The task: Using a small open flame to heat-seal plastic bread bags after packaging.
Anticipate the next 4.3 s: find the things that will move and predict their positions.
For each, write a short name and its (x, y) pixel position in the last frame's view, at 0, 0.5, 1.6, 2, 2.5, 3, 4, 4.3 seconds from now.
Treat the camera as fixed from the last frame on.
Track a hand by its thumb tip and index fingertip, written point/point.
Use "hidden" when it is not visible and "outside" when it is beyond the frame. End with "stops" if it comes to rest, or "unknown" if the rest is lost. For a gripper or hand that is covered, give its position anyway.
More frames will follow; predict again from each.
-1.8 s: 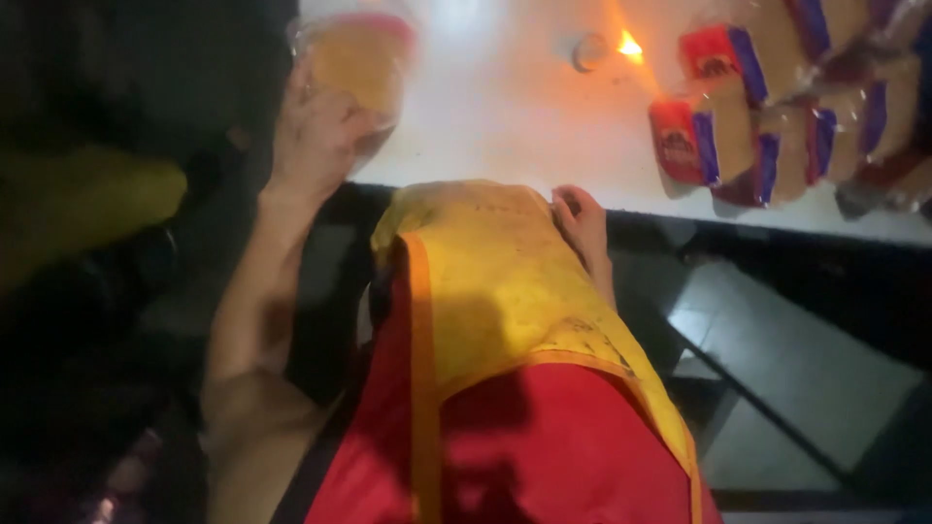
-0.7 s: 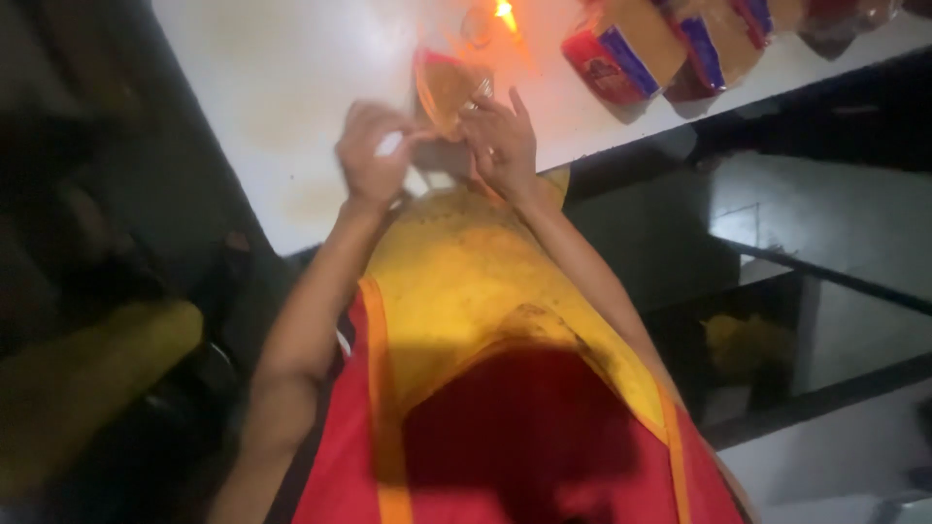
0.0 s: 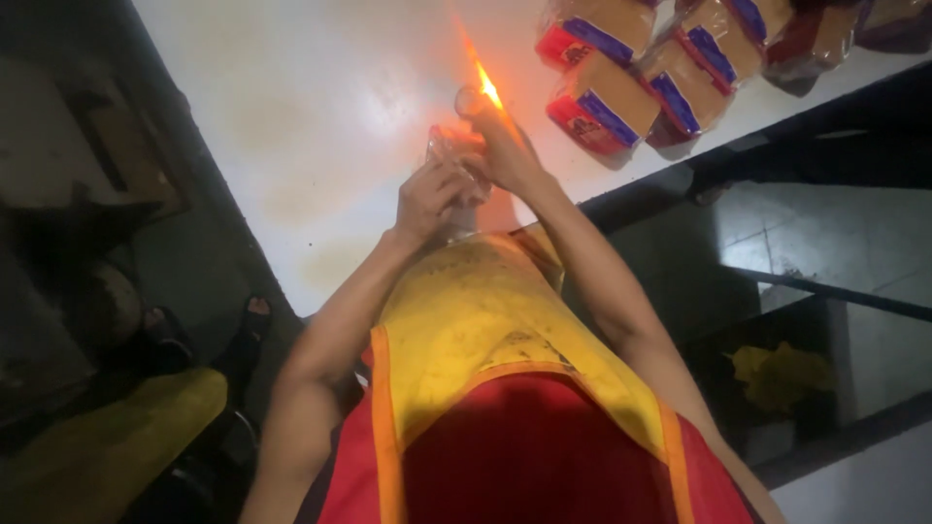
bread loaf in red and blue plastic bag: (457, 163) (461, 160) (459, 189) (454, 186) (457, 191) (464, 176) (485, 171) (453, 45)
left hand: (460, 196)/(469, 185) (465, 171)/(470, 163) (466, 122)/(468, 111) (462, 123)/(460, 119) (460, 127)/(463, 114) (472, 133)/(455, 125) (482, 195)/(431, 113) (465, 57)/outside
right hand: (464, 152)/(464, 115) (468, 180)/(470, 150) (490, 118)/(500, 142) (486, 115)/(498, 144) (492, 116)/(497, 140) (498, 131)/(505, 130) (507, 168)/(499, 154) (524, 193)/(516, 182)

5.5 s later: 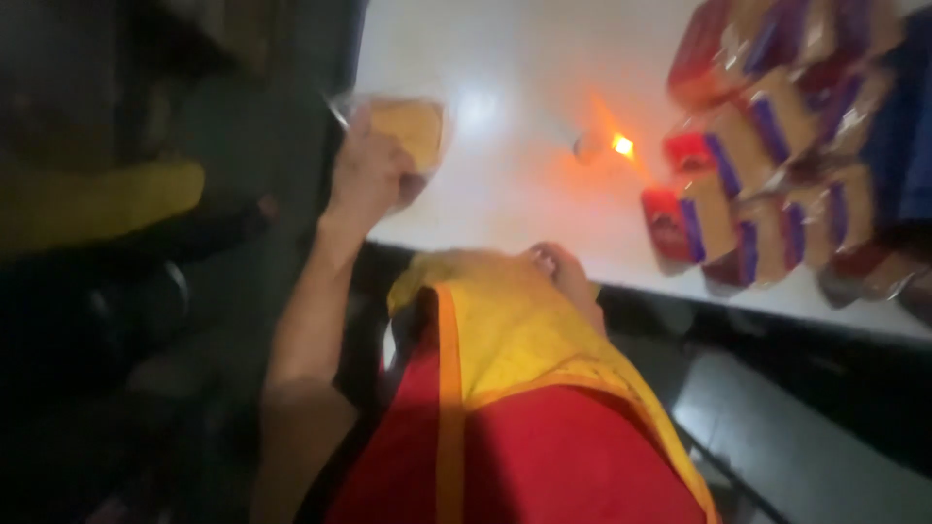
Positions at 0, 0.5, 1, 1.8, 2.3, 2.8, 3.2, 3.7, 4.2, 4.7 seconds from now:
bread loaf in red and blue plastic bag: (400, 138) (528, 191) (579, 156) (577, 164) (573, 170) (580, 171) (554, 196) (545, 196) (571, 196) (609, 186)
left hand: (413, 177)/(403, 177) (549, 193)/(552, 193) (536, 191)/(560, 189) (530, 190)/(547, 186) (544, 169)/(561, 165) (562, 166)/(573, 134) (558, 148)/(547, 153) (561, 152)/(553, 152) (567, 150)/(554, 155) (567, 177)/(562, 159)
right hand: (533, 260)/(531, 255) (517, 227)/(544, 196) (547, 204)/(542, 186) (561, 168)/(574, 155) (542, 187)/(566, 160) (577, 174)/(577, 164) (589, 164)/(577, 176) (586, 175)/(577, 190) (597, 179)/(590, 171) (570, 203)/(588, 196)

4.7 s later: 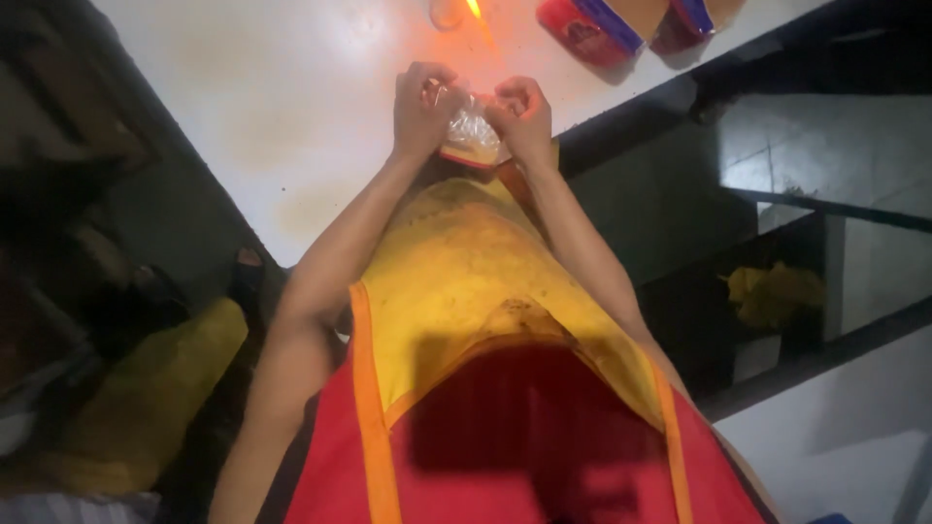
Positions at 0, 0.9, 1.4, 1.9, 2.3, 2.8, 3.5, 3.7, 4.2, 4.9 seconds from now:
bread loaf in red and blue plastic bag: (472, 131) (538, 106) (610, 66) (615, 101) (630, 100) (586, 81) stops
bread loaf in red and blue plastic bag: hidden (378, 235) (378, 235) (378, 235) (378, 235) (229, 160) (377, 85) (367, 60) (366, 72) (377, 101)
left hand: (463, 95)/(446, 81) (419, 75)/(435, 73) (359, 57)/(411, 53) (227, 158)/(290, 101) (331, 164)/(313, 132) (299, 178)/(237, 131) (412, 136)/(415, 130) (414, 134)/(423, 114) (398, 136)/(387, 110) (394, 101)/(401, 81)
right hand: (489, 111)/(501, 89) (508, 146)/(556, 76) (539, 83)/(589, 32) (564, 85)/(596, 48) (561, 106)/(621, 44) (525, 149)/(541, 108) (424, 137)/(422, 120) (411, 108)/(442, 48) (417, 131)/(401, 115) (418, 100)/(409, 77)

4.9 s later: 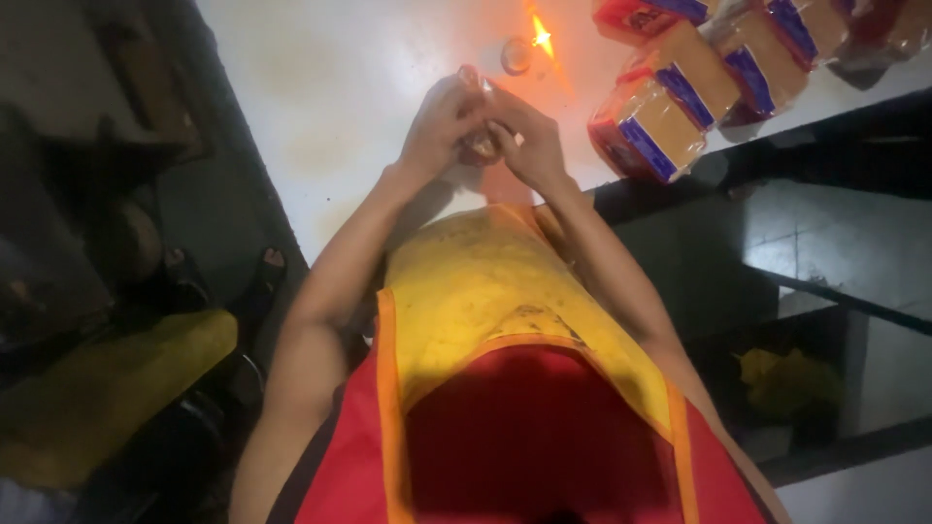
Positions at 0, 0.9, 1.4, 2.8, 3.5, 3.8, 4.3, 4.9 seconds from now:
bread loaf in red and blue plastic bag: (475, 124) (512, 147) (514, 143) (526, 153) (533, 148) (487, 23) hidden hidden
bread loaf in red and blue plastic bag: hidden hidden hidden (288, 115) (288, 115) (288, 115) (288, 115) (260, 102)
left hand: (473, 126)/(483, 108) (507, 87)/(511, 81) (510, 71)/(500, 84) (516, 129)/(504, 110) (510, 175)/(482, 82) (474, 22)/outside (432, 82)/(422, 83) (303, 116)/(315, 103)
right hand: (493, 128)/(488, 106) (533, 81)/(536, 105) (536, 75)/(537, 96) (535, 167)/(558, 112) (543, 135)/(527, 129) (577, 166)/(562, 154) (586, 202)/(573, 197) (474, 180)/(482, 156)

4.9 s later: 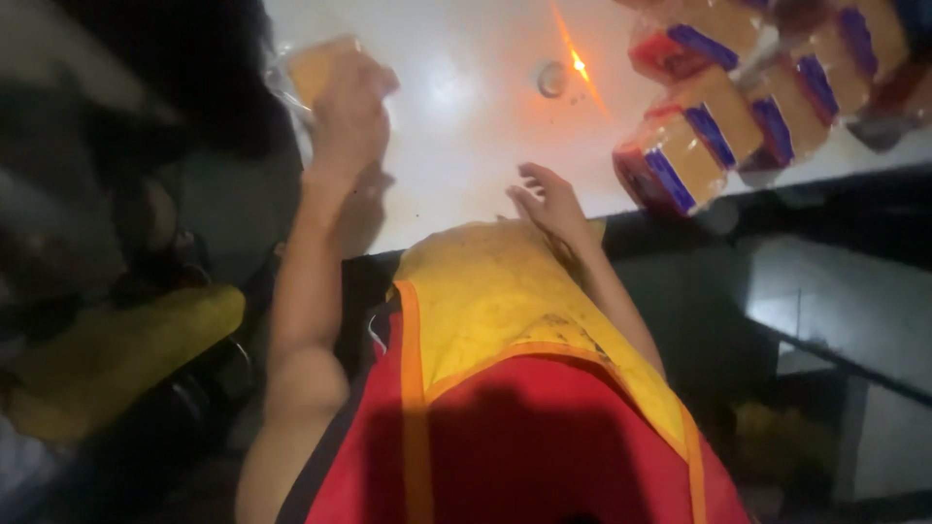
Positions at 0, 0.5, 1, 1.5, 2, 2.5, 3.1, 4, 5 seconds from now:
bread loaf in red and blue plastic bag: (328, 80) (348, 90) (366, 91) (364, 97) (366, 88) (425, 136) (483, 146) (501, 139) (539, 162)
left hand: (373, 99)/(387, 88) (360, 118)/(357, 117) (342, 75)/(339, 73) (337, 101)/(337, 100) (409, 125)/(410, 122) (438, 178)/(433, 170) (474, 182)/(472, 174) (505, 137)/(512, 126) (562, 93)/(549, 108)
right hand: (514, 189)/(524, 168) (502, 203)/(507, 183) (513, 209)/(518, 193) (524, 215)/(527, 200) (513, 198)/(511, 183) (474, 175)/(460, 162) (490, 179)/(486, 163) (504, 148)/(499, 136) (578, 100)/(574, 115)

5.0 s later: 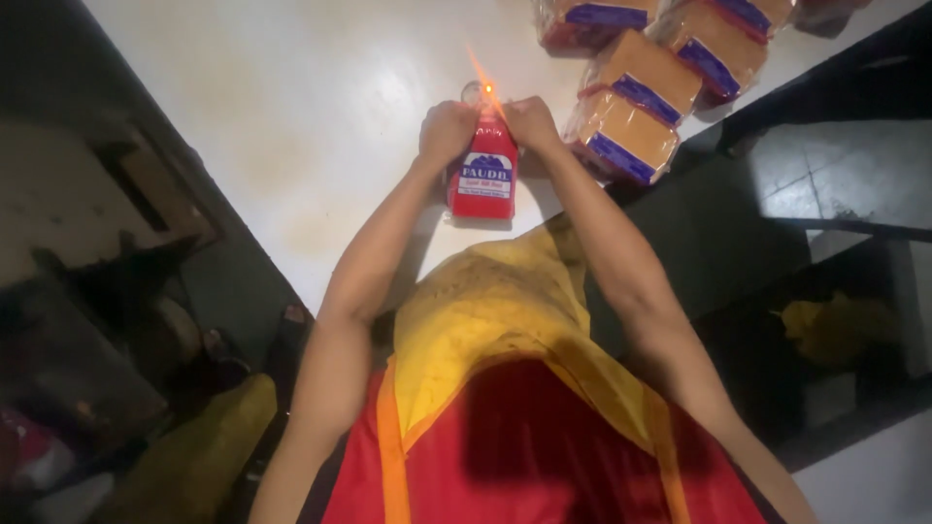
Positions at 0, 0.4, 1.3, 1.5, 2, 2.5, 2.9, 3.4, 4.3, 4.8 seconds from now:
bread loaf in red and blue plastic bag: (485, 172) (484, 172) (479, 173) (485, 180) (498, 179) (475, 181) (441, 90) (483, 104) stops
small lit candle: (476, 96) (476, 96) (476, 96) (476, 96) (476, 96) (476, 96) (476, 96) (495, 133) (444, 189) (408, 207)
left hand: (475, 108)/(471, 124) (478, 105)/(471, 122) (467, 112)/(458, 124) (473, 114)/(463, 128) (482, 148)/(473, 136) (473, 189)/(401, 125) (411, 74)/(405, 61) (398, 277)/(392, 268) (464, 204)/(436, 174) (424, 203)/(409, 186)
right hand: (497, 104)/(501, 117) (496, 101)/(501, 117) (485, 108)/(492, 118) (489, 118)/(500, 126) (499, 203)/(520, 140) (488, 172)/(474, 163) (500, 162)/(514, 153) (493, 136)/(508, 128) (501, 208)/(497, 180) (552, 217)/(550, 209)

